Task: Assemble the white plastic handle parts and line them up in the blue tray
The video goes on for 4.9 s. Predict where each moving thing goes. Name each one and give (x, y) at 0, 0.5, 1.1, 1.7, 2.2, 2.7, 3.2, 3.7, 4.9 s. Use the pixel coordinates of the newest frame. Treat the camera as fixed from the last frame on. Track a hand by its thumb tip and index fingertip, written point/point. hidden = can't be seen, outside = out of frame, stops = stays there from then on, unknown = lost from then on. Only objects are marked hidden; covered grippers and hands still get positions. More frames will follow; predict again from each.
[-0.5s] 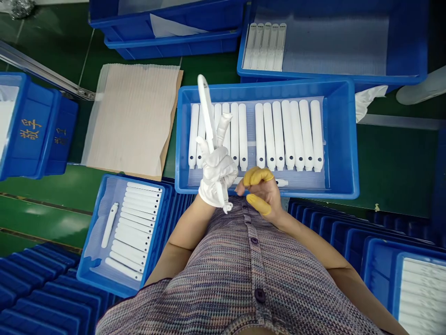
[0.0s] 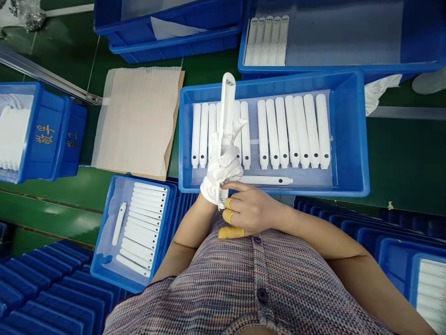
white plastic handle part: (218, 138) (224, 136) (247, 142) (264, 137) (251, 134) stops
white plastic handle part: (196, 135) (196, 135) (196, 135) (196, 135) (196, 135) (196, 135) (187, 130) (201, 132) (217, 160)
white plastic handle part: (204, 135) (204, 135) (204, 135) (204, 135) (204, 135) (204, 135) (192, 130) (202, 131) (228, 163)
right hand: (215, 243)/(233, 222) (223, 232)/(241, 227) (249, 176)/(243, 161) (260, 159)/(260, 140) (256, 154)/(253, 144) (219, 163)/(214, 157) (195, 160)/(191, 146) (220, 142)/(218, 135) (240, 206)/(229, 192)

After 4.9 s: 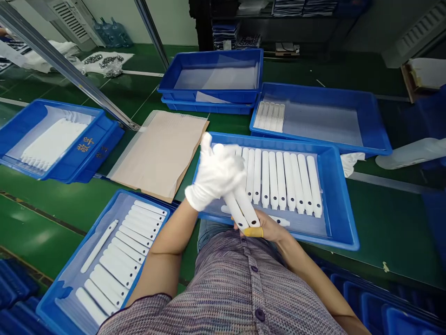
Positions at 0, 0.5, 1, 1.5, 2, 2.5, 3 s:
white plastic handle part: (226, 191) (229, 181) (234, 168) (241, 179) (236, 179) stops
white plastic handle part: (242, 194) (244, 177) (252, 168) (259, 179) stops
right hand: (243, 236)/(233, 222) (240, 230)/(230, 218) (245, 201)/(251, 179) (261, 189)/(252, 181) (259, 188)/(250, 180) (263, 185)/(251, 182) (260, 190)/(254, 180)

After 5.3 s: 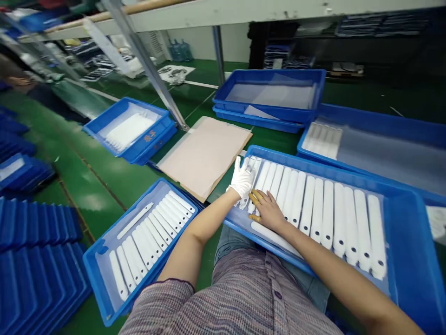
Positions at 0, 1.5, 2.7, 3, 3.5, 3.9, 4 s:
white plastic handle part: (247, 181) (257, 183) stops
white plastic handle part: (261, 181) (276, 217) (287, 186) (303, 207) (295, 202) (302, 207) (302, 207)
white plastic handle part: (268, 184) (290, 218) (305, 204) (316, 210) stops
left hand: (250, 176)/(256, 172) (287, 181)/(290, 181) (294, 195)/(292, 186) (290, 201)/(292, 190) (274, 190)/(293, 190) (281, 196)/(286, 185) (281, 196)/(285, 186)
right hand: (250, 214)/(248, 196) (286, 259)/(273, 242) (302, 221)/(303, 202) (308, 224)/(304, 207) (307, 221)/(306, 204) (302, 229)/(303, 203) (299, 232)/(301, 204)

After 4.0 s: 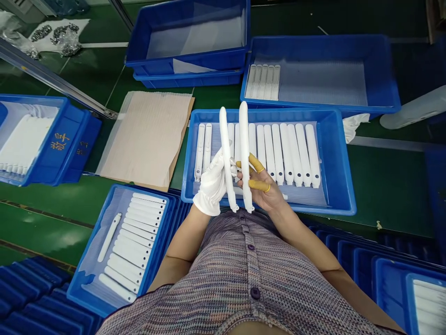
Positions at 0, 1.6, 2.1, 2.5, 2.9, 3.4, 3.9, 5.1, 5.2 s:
white plastic handle part: (227, 160) hidden (214, 149) stops
white plastic handle part: (245, 157) (219, 153) (222, 148) stops
white plastic handle part: (230, 151) (230, 151) (230, 151) (230, 150) (222, 153) (222, 155) (226, 170) (220, 148) (233, 154)
white plastic handle part: (238, 151) (238, 151) (238, 151) (239, 149) (235, 152) (241, 150) (240, 170) (254, 151) (253, 153)
right hand: (247, 182)/(246, 155) (223, 155)/(221, 149) (228, 180)/(223, 170) (237, 167)/(236, 149) (237, 192)/(229, 181) (240, 199)/(232, 182) (243, 210)/(235, 197) (255, 164)/(249, 151) (255, 163)/(248, 152)

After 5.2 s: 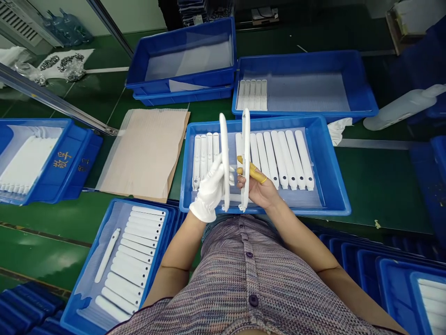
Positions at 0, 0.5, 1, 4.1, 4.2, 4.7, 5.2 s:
white plastic handle part: (245, 160) (245, 160) (245, 160) (234, 160) (236, 166) (243, 152) (250, 155)
white plastic handle part: (246, 160) (246, 158) (237, 162) hidden hidden hidden (230, 160)
white plastic handle part: (239, 154) hidden hidden (221, 162) (222, 169) (229, 150) (210, 150)
left hand: (223, 162)/(228, 152) (225, 162)/(232, 156) (225, 162)/(231, 155) (241, 163)/(237, 151) (230, 147)/(230, 142) (249, 164)/(251, 154) (218, 156)/(229, 156)
right hand: (247, 169)/(240, 159) (247, 169)/(245, 157) (236, 186)/(238, 163) (242, 204)/(240, 190) (245, 207)/(240, 194) (243, 200)/(240, 188) (248, 173)/(245, 157)

